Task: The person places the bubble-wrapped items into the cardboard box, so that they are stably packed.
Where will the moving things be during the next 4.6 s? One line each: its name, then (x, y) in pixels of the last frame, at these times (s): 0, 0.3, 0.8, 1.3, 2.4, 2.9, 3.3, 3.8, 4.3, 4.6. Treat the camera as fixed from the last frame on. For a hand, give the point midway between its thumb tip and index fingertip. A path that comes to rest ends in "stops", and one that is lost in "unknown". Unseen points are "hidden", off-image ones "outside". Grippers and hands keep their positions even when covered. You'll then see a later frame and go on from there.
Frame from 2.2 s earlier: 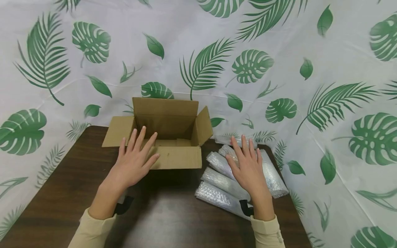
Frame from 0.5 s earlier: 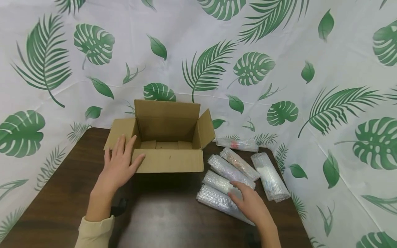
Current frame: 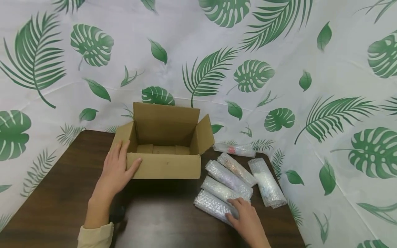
bubble-wrapped blue item: (220, 209) (220, 208) (220, 205) (235, 189) (195, 123) (157, 141) (154, 148) hidden hidden hidden
right hand: (227, 208) (224, 213) (225, 209) (240, 194) (207, 127) (169, 139) (166, 148) (165, 152) (167, 149) (183, 158)

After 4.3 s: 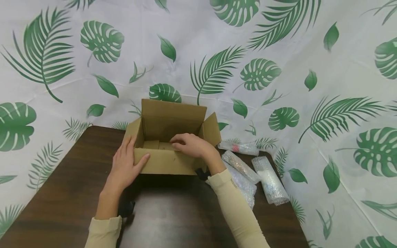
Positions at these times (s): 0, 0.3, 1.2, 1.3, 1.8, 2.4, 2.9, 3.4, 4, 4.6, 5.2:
bubble-wrapped white item: (246, 198) (246, 198) (229, 190) (229, 189) (226, 192) (251, 179) (266, 132) (227, 102) (179, 116) (167, 136) (174, 148)
right hand: (174, 145) (191, 154) (233, 191) (232, 191) (228, 194) (251, 178) (269, 135) (234, 106) (183, 117) (170, 136) (173, 132)

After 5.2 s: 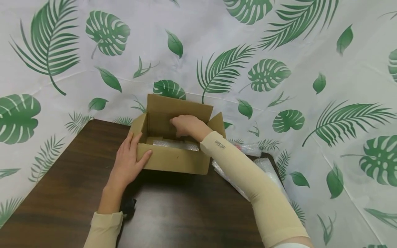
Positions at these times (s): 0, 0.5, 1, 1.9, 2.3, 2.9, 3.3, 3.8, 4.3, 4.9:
bubble-wrapped lavender item: (231, 181) (231, 181) (231, 181) (235, 178) (234, 176) (235, 176) (239, 173) (248, 154) (266, 132) (232, 108)
right hand: (177, 130) (195, 116) (234, 120) (232, 175) (233, 176) (235, 175) (240, 173) (252, 158) (269, 135) (243, 112)

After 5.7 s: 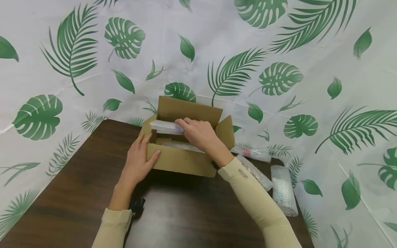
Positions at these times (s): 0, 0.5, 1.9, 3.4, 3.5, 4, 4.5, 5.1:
bubble-wrapped lavender item: (176, 129) (179, 131) (184, 137) stops
bubble-wrapped orange-patterned item: (255, 172) (255, 172) (255, 172) (251, 169) (251, 168) (254, 166) (257, 153) (267, 120)
right hand: (183, 127) (185, 131) (242, 126) (253, 168) (253, 169) (255, 165) (260, 152) (274, 120)

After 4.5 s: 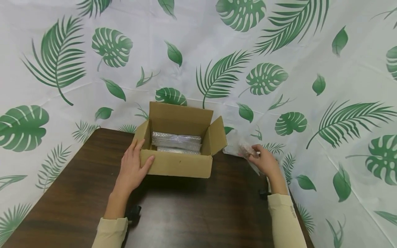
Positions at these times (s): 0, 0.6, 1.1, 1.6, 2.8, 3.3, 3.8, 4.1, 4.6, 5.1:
bubble-wrapped orange-patterned item: (249, 152) (255, 119) (219, 107) (179, 111) (175, 149) stops
bubble-wrapped item with red band: (236, 151) (236, 151) (236, 151) (236, 151) (236, 151) (236, 151) (236, 151) (236, 151) (247, 153) (245, 154)
right hand: (252, 152) (263, 119) (231, 107) (188, 109) (174, 132) (181, 118) (222, 106) (238, 126) (242, 154) (241, 156)

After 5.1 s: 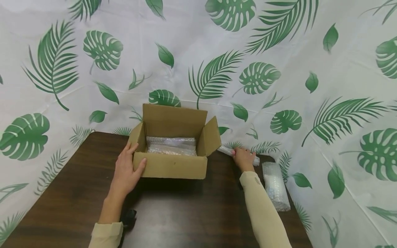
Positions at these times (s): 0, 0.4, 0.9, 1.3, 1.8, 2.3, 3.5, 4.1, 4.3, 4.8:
bubble-wrapped item with red band: (238, 154) (238, 154) (242, 143) (248, 129) (224, 116) (175, 128) (165, 150) (170, 152) stops
right hand: (236, 154) (237, 155) (242, 141) (247, 128) (227, 113) (179, 129) (169, 152) (175, 147) (186, 138) (235, 136)

